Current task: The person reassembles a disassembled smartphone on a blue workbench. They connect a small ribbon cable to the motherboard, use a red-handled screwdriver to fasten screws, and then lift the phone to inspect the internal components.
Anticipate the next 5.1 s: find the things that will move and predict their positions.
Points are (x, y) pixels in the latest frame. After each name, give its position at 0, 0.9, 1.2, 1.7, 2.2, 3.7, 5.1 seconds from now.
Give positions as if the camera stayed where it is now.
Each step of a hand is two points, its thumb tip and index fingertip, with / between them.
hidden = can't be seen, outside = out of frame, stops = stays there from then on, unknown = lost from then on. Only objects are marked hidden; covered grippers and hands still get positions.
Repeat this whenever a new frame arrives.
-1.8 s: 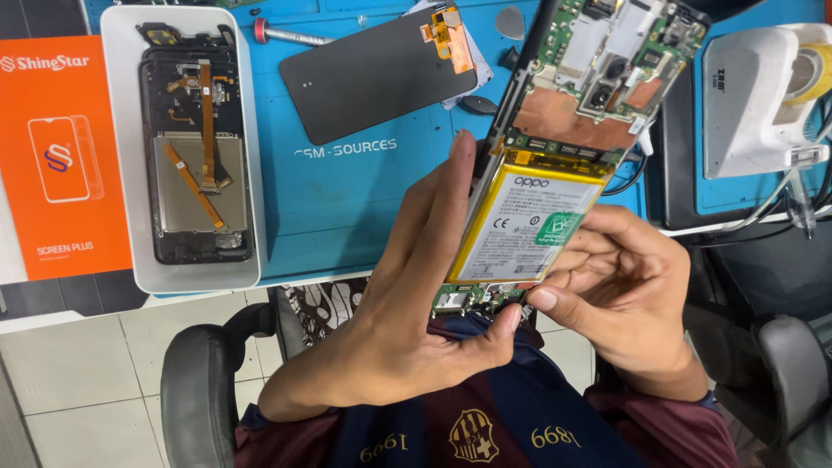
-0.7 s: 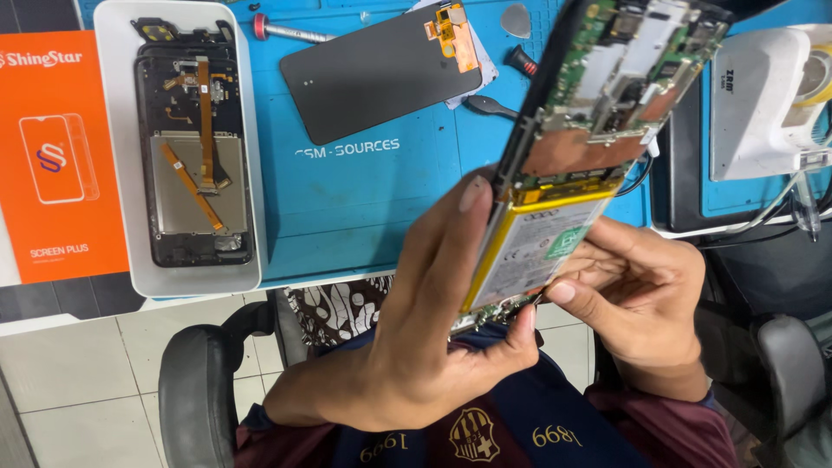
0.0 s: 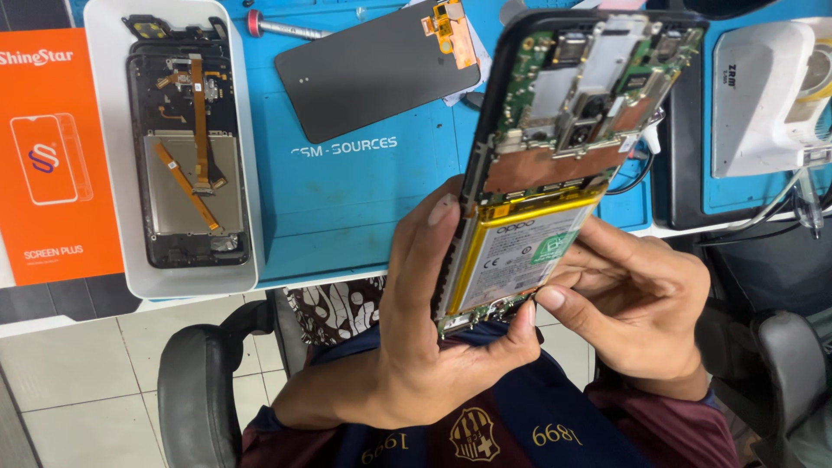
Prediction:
opened Oppo smartphone with exposed battery: (556, 182) (542, 194) (532, 192) (525, 198) (525, 217) (472, 407) (431, 388)
left hand: (532, 303)/(442, 210) (523, 316)/(439, 236) (530, 317)/(427, 234) (528, 328)/(424, 230) (526, 328)/(414, 266) (522, 385)/(474, 345) (433, 363)/(445, 327)
right hand: (551, 292)/(572, 200) (551, 300)/(578, 206) (557, 304)/(578, 208) (560, 311)/(582, 219) (553, 326)/(581, 230) (543, 371)/(635, 343) (530, 363)/(588, 322)

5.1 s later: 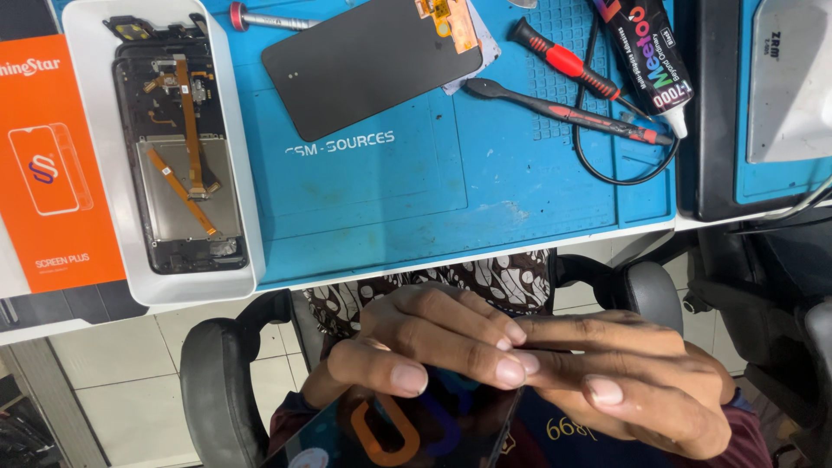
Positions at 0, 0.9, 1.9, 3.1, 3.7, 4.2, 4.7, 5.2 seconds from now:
opened Oppo smartphone with exposed battery: (410, 426) (409, 434) (389, 425) (554, 208) (564, 231) (596, 247) (618, 251) (615, 250)
left hand: (413, 399)/(424, 365) (444, 376)/(422, 367) (415, 422)/(422, 340) (536, 305)/(499, 226) (569, 343)/(536, 233) (558, 329)/(541, 242) (542, 320)/(551, 249) (556, 325)/(557, 253)
right hand: (526, 385)/(587, 362) (519, 389)/(617, 381) (527, 403)/(600, 334) (570, 307)/(554, 268) (567, 311)/(540, 250) (569, 326)/(567, 298) (572, 326)/(570, 275) (578, 321)/(575, 277)

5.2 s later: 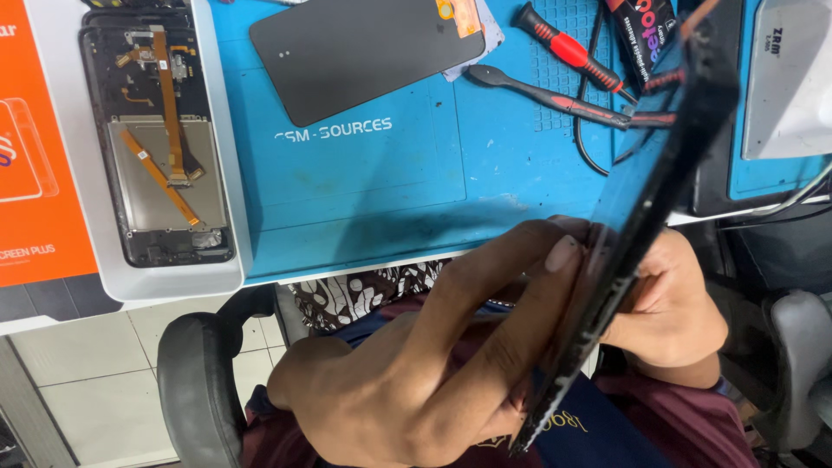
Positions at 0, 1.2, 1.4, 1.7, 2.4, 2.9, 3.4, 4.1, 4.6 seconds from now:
opened Oppo smartphone with exposed battery: (624, 247) (678, 282) (710, 342) (704, 388) (664, 183) (646, 189) (633, 196) (598, 329) (626, 370)
left hand: (571, 328)/(576, 251) (615, 306)/(577, 284) (580, 346)/(591, 311) (557, 425)/(615, 348) (511, 312)/(564, 203) (530, 322)/(542, 184) (559, 289)/(557, 187) (506, 328)/(545, 156) (564, 393)/(562, 304)
right hand: (577, 319)/(574, 274) (603, 308)/(581, 251) (607, 300)/(571, 253) (606, 303)/(558, 305) (573, 292)/(577, 206) (568, 301)/(558, 267) (587, 269)/(550, 235) (588, 313)/(609, 241) (586, 337)/(662, 313)

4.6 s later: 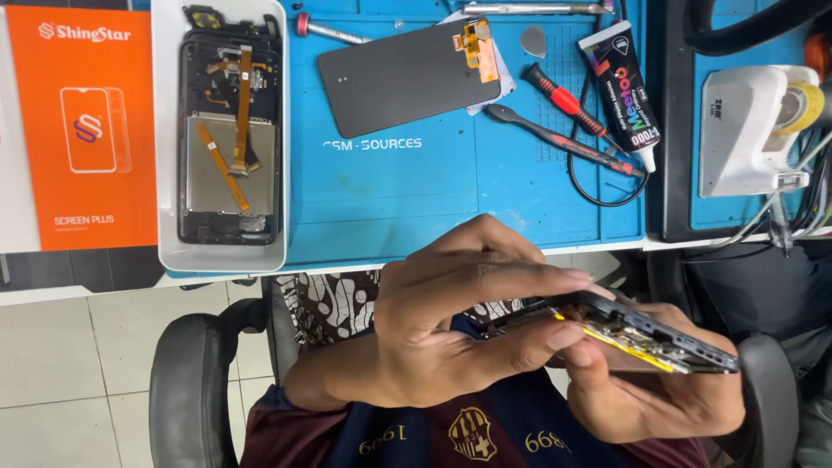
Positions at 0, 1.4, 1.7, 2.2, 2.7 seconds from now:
opened Oppo smartphone with exposed battery: (611, 341) (577, 343) stops
left hand: (567, 347)/(566, 275) (521, 314)/(538, 283) (510, 319)/(522, 283) (510, 308)/(518, 281) (514, 317)/(505, 274)
right hand: (576, 326)/(636, 308) (536, 335)/(593, 322) (534, 344)/(579, 322) (536, 346)/(597, 315) (533, 346)/(592, 312)

